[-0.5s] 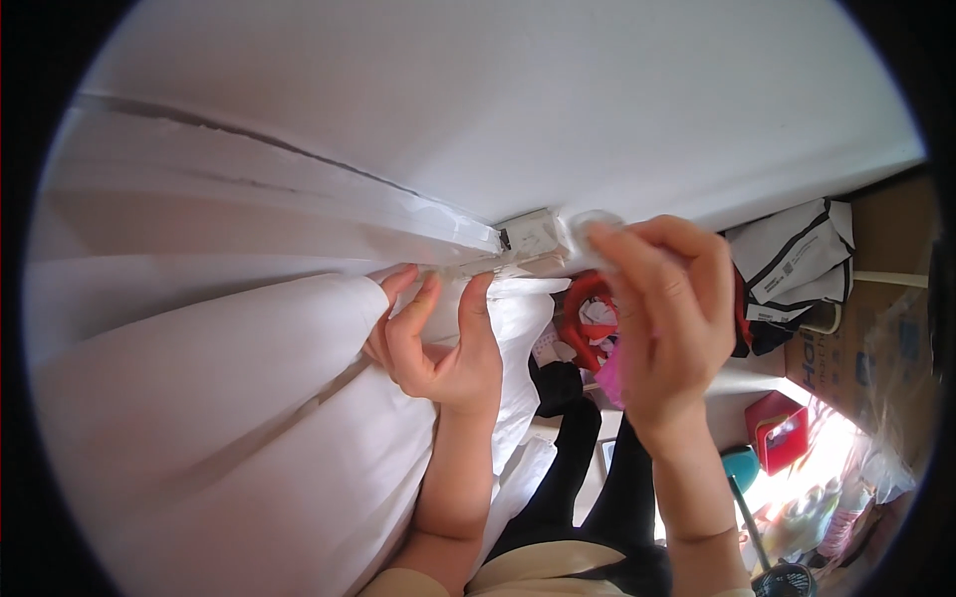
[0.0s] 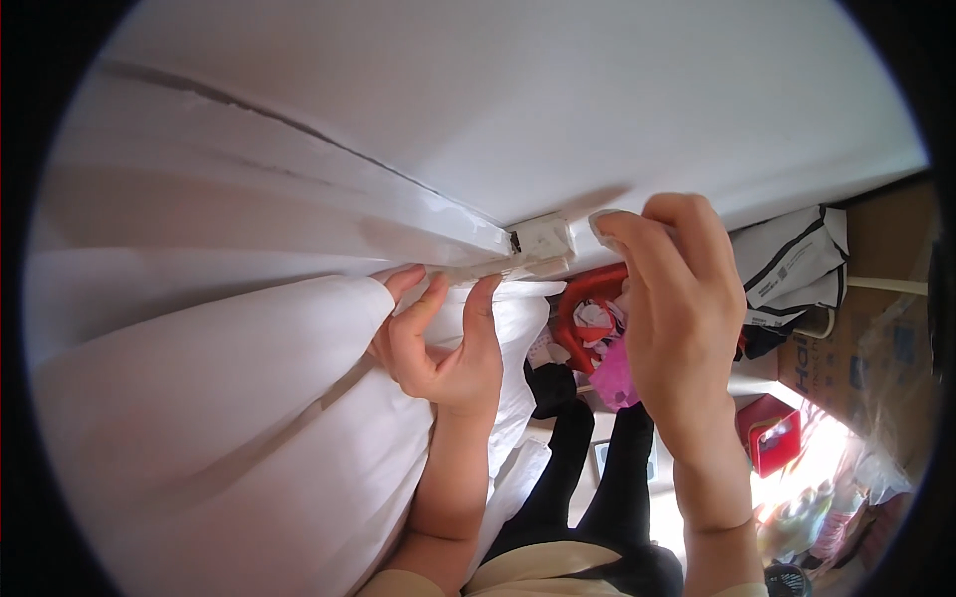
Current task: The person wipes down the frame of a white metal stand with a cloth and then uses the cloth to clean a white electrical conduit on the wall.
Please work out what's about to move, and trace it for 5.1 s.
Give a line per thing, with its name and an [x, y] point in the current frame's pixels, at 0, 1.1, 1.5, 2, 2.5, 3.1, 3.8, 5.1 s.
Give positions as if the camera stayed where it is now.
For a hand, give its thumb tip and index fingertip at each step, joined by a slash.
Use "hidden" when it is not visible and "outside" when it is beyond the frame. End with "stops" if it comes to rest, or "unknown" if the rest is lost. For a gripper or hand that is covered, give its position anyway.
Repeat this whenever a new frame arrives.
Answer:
small white cleaning cloth: [602, 228] [594, 263] [608, 266] [612, 264] [605, 252] [649, 276] [546, 282] hidden
left hand: [493, 275]/[443, 284] [494, 276]/[443, 286] [494, 279]/[445, 286] [492, 278]/[450, 287] [493, 276]/[450, 283] [497, 310]/[485, 275] [475, 315]/[480, 283] [446, 324]/[444, 332]
right hand: [623, 276]/[624, 229] [602, 287]/[614, 264] [571, 256]/[589, 246] [574, 251]/[589, 255] [576, 238]/[598, 240] [605, 263]/[626, 247] [562, 322]/[568, 282] [640, 249]/[639, 212]

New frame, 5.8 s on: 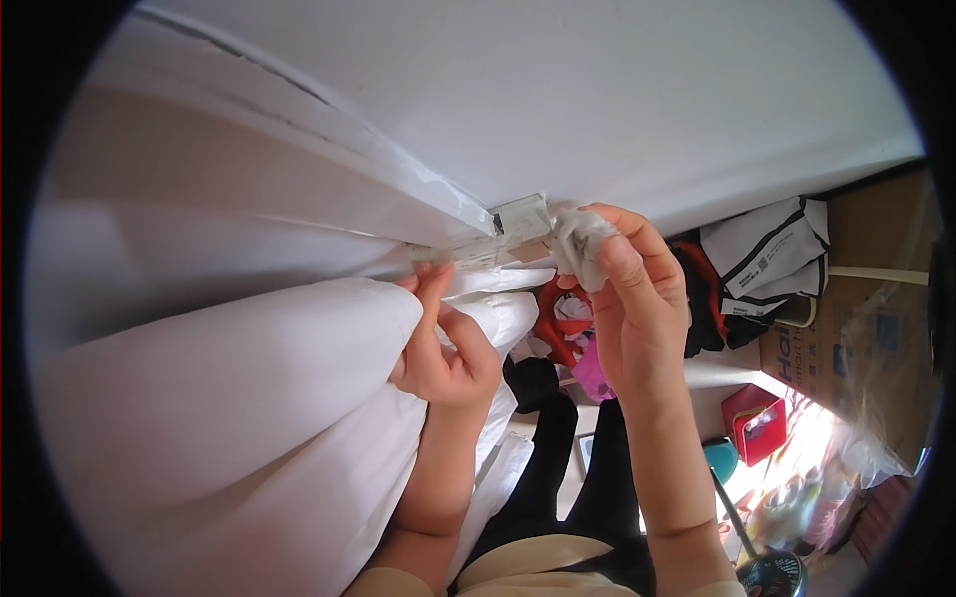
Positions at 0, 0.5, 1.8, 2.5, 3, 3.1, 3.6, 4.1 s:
small white cleaning cloth: [580, 245] [559, 220] hidden [548, 211] [552, 203] [552, 201] hidden hidden
left hand: [433, 307]/[436, 264] [442, 309]/[454, 256] [448, 308]/[456, 258] stops
right hand: [610, 240]/[586, 216] [558, 241]/[568, 216] [572, 261]/[568, 224] [561, 228]/[563, 206] [552, 252]/[550, 231] [548, 234]/[542, 219] [551, 239]/[544, 223] [538, 244]/[525, 216]

